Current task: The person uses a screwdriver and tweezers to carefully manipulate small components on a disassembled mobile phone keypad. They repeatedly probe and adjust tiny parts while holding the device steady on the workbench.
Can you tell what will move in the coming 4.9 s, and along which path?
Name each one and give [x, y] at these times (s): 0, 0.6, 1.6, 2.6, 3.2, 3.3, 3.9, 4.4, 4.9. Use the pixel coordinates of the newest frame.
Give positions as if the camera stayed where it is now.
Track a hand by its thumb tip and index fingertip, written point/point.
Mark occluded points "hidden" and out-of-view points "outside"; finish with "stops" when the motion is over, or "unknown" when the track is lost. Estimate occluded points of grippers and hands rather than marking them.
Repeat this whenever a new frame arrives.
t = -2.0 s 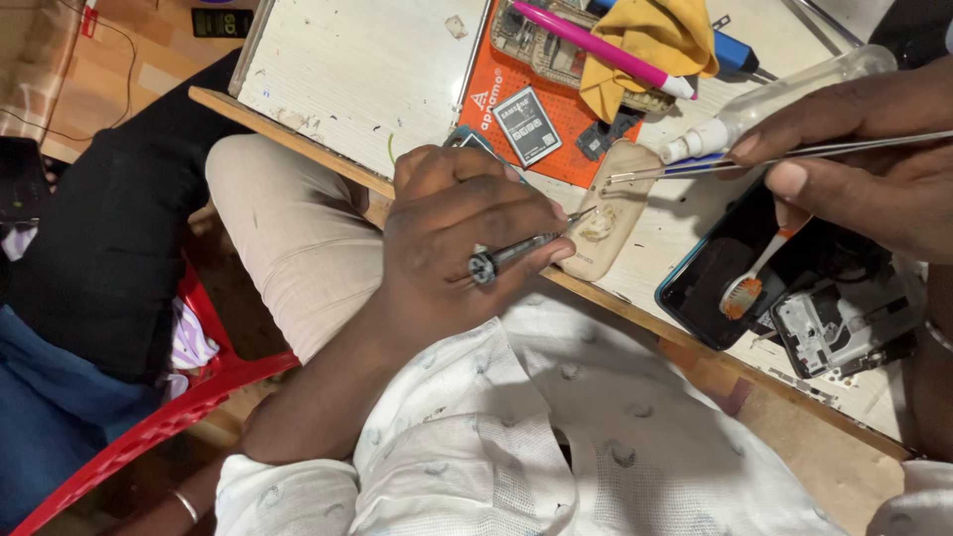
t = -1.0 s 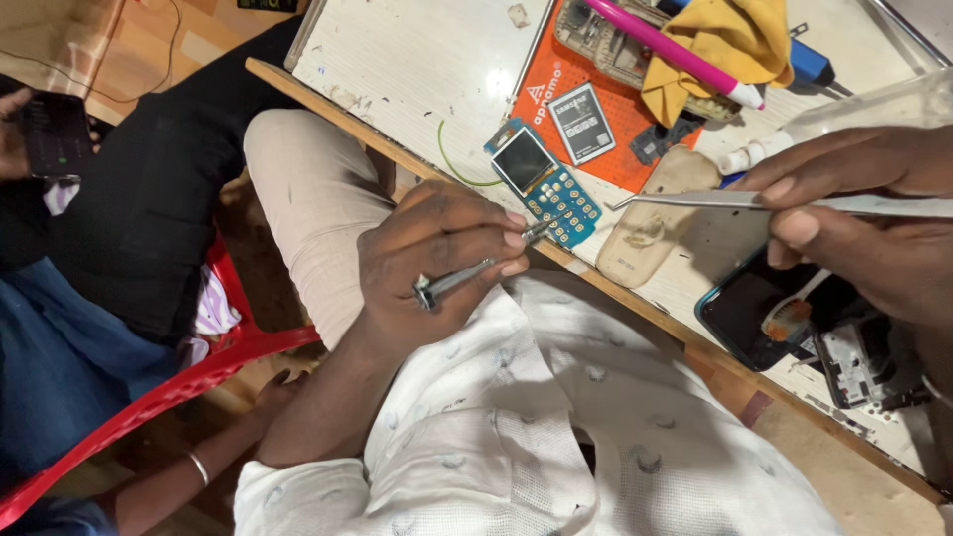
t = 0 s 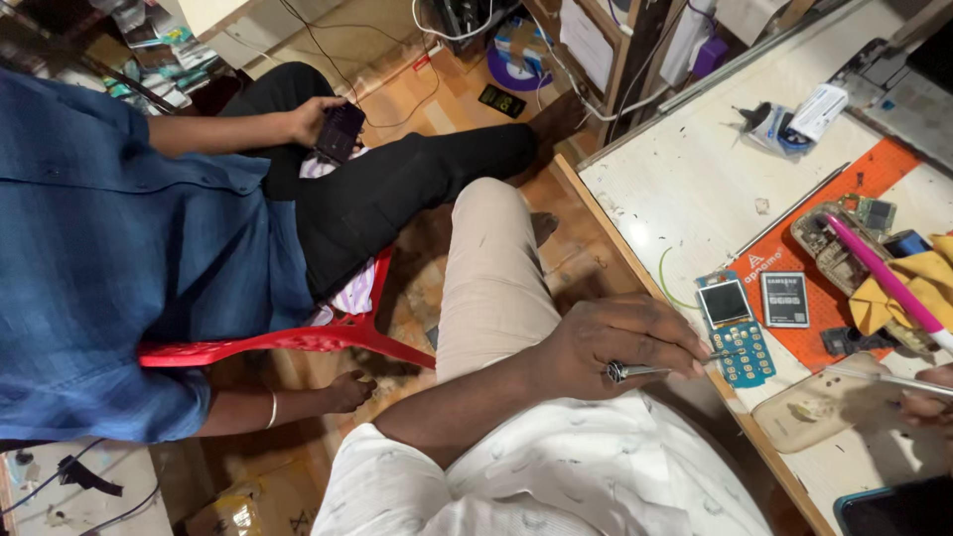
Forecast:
curved metal tweezers: [923, 386] outside [899, 436] [890, 432] [894, 435] [894, 436] [900, 432] [907, 435] [892, 440]
right hand: [923, 399]/[901, 383] [912, 435]/[930, 421] [870, 430]/[881, 413] [862, 436]/[868, 413] [860, 435]/[867, 414] [865, 443]/[870, 425] [873, 441]/[880, 420] [876, 439]/[886, 421] [871, 456]/[873, 428]

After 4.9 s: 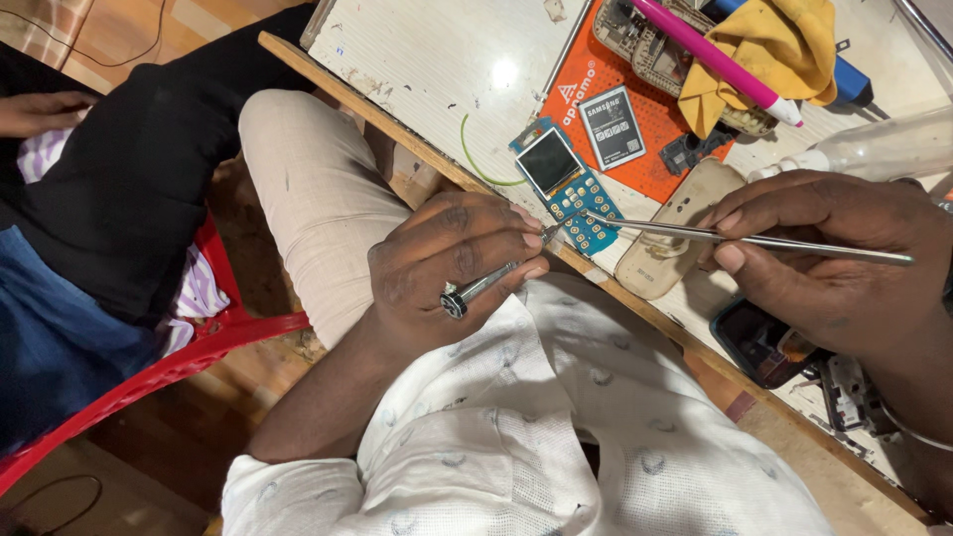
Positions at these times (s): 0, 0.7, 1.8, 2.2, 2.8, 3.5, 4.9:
small silver precision screwdriver: [508, 268] [498, 256] stops
left hand: [544, 265]/[536, 245] [533, 263]/[520, 237] [525, 266]/[511, 242] stops
right hand: [735, 264]/[731, 235] [725, 249]/[732, 223] [724, 246]/[736, 220] [715, 238]/[725, 210] [731, 253]/[733, 230] [719, 250]/[725, 217] [724, 254]/[727, 224]

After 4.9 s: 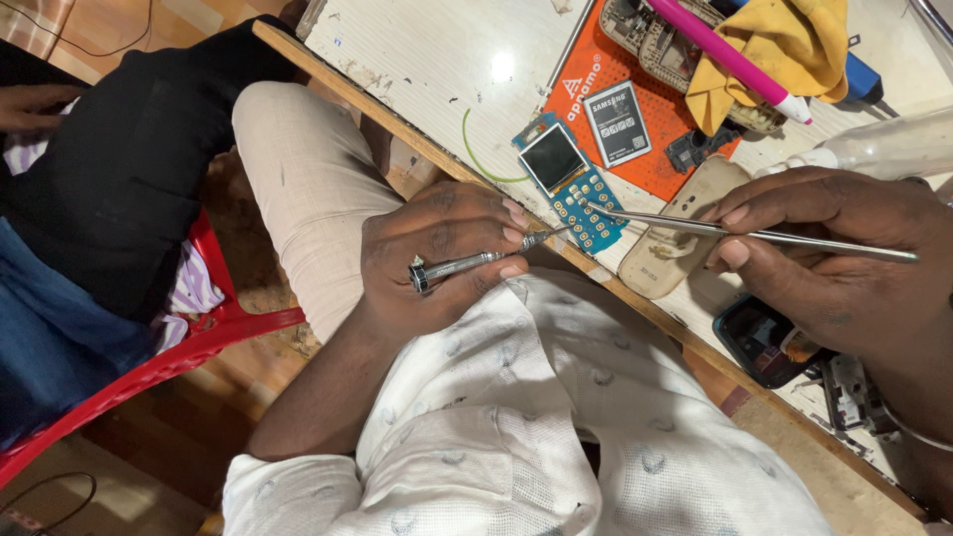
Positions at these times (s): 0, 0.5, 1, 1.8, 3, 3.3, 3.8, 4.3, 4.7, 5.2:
left hand: [526, 270]/[511, 244] [527, 269]/[513, 243] [527, 269]/[513, 243] [530, 265]/[516, 239] [535, 262]/[521, 243] [534, 264]/[519, 241] [539, 257]/[526, 236] stops

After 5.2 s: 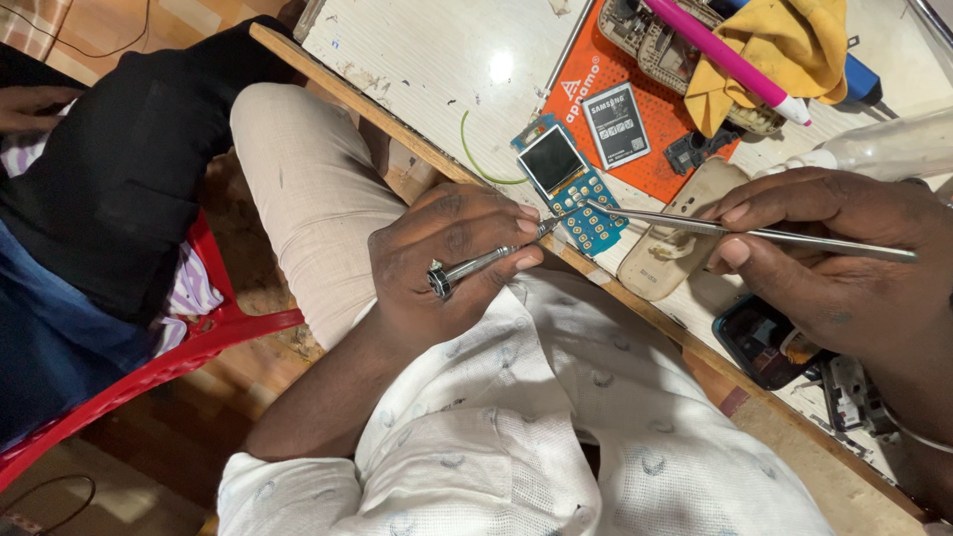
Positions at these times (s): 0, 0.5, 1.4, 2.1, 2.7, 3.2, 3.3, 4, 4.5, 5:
small silver precision screwdriver: [503, 250] [504, 250] [504, 250] [503, 250] [512, 259] [519, 268] [548, 275] [600, 270] [598, 271] [582, 265]
curved metal tweezers: [752, 232] [753, 232] [762, 235] [757, 233] [757, 233] [820, 215] [851, 214] [858, 229] [855, 232] [858, 237]
right hand: [729, 250]/[736, 219] [728, 249]/[737, 220] [738, 252]/[742, 229] [731, 242]/[741, 217] [729, 239]/[740, 213] [842, 228]/[859, 196] [877, 220]/[891, 186] [804, 238]/[816, 220] [800, 243]/[813, 221] [804, 248]/[815, 223]

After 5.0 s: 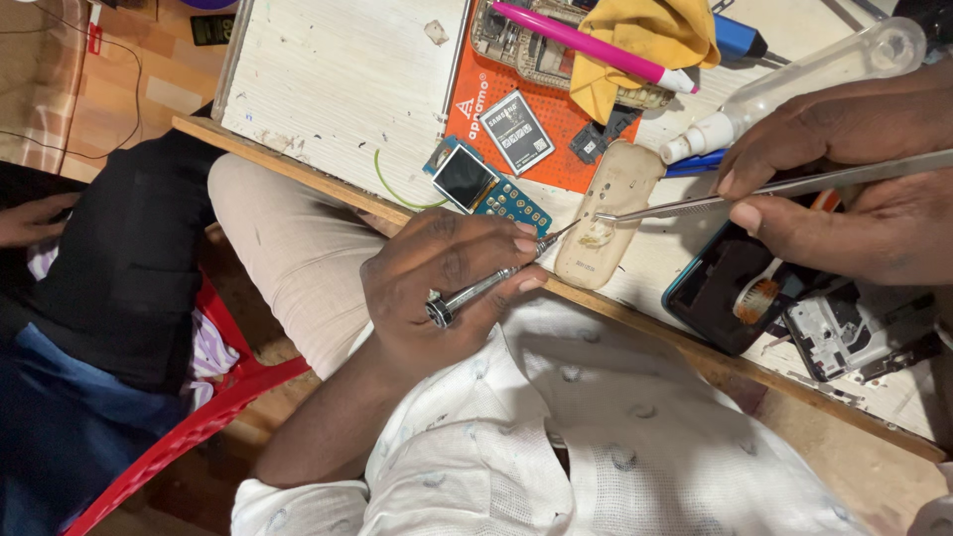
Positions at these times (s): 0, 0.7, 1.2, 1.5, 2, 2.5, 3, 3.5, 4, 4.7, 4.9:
small silver precision screwdriver: [509, 271] [547, 258] [472, 278] [457, 311] [490, 306] stops
curved metal tweezers: [785, 188] [804, 148] [775, 156] [727, 190] [702, 197] [701, 197] [692, 201] stops
left hand: [540, 270]/[523, 248] [582, 249]/[577, 228] [507, 275]/[490, 253] [485, 324]/[482, 293] [509, 314]/[508, 298] [506, 314]/[508, 293] [503, 316]/[508, 294] [502, 320]/[506, 296] [508, 317]/[503, 302] stops
right hand: [737, 208]/[741, 181] [784, 163]/[792, 131] [800, 166]/[798, 135] [725, 197]/[719, 175] [675, 208]/[681, 182] [679, 207]/[683, 185] [672, 210]/[670, 184] stops

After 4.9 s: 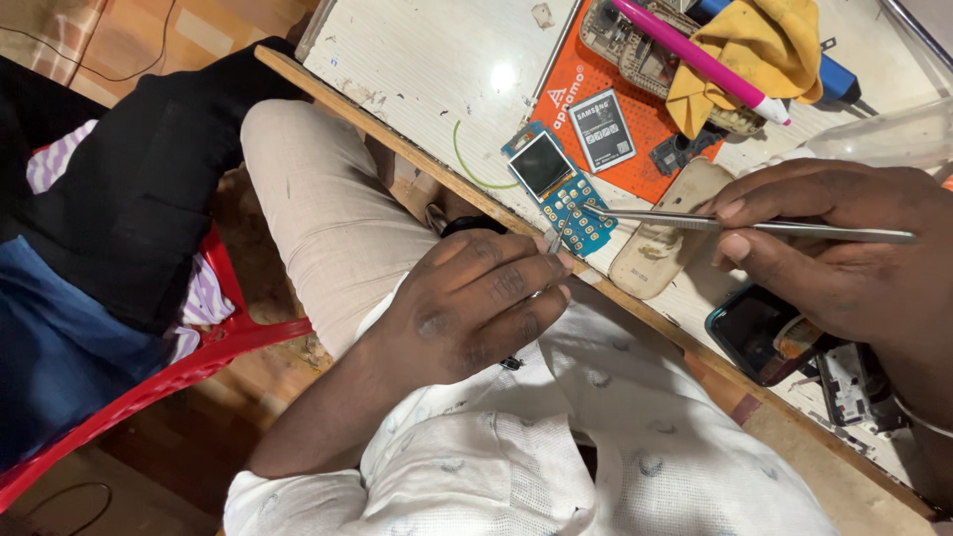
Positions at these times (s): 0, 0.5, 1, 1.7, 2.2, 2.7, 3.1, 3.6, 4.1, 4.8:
small silver precision screwdriver: [536, 295] [536, 292] [534, 292] [519, 285] [512, 283] [506, 273] [505, 264] [505, 266] [501, 262] [497, 259]
left hand: [550, 311]/[551, 298] [539, 311]/[557, 288] [542, 313]/[558, 291] [541, 291]/[548, 271] [537, 275]/[548, 259] [535, 271]/[543, 256] [533, 269]/[537, 249] [533, 270]/[537, 250] [528, 265]/[528, 250] [526, 261]/[522, 245]

